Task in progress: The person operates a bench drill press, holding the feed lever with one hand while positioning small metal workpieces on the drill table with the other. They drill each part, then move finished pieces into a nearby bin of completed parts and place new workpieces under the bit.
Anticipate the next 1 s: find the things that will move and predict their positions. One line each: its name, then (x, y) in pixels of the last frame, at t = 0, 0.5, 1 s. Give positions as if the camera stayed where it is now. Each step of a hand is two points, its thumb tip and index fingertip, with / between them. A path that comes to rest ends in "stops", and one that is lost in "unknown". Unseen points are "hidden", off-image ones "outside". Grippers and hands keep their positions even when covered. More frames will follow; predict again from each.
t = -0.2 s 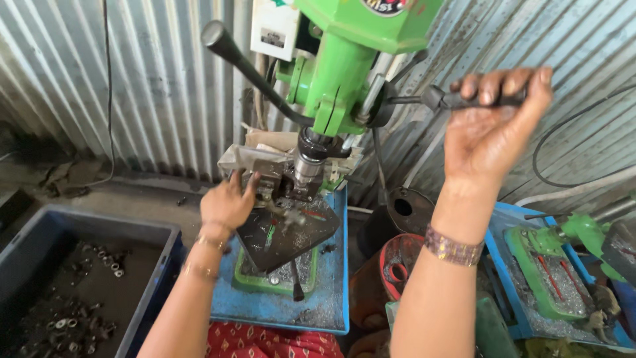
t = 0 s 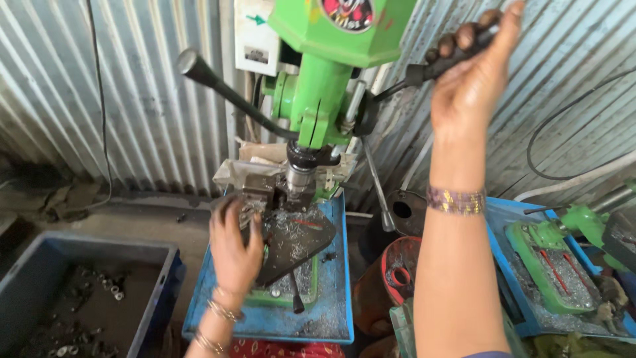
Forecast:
metal toggle clamp lever: (241, 212) (242, 227) (242, 227)
small metal workpiece: hidden (290, 220) (388, 296)
left hand: (255, 218)/(242, 203) (273, 217)/(287, 207) (384, 295)/(379, 277)
right hand: (525, 15)/(490, 27) outside/(473, 15) (483, 9)/(467, 22)

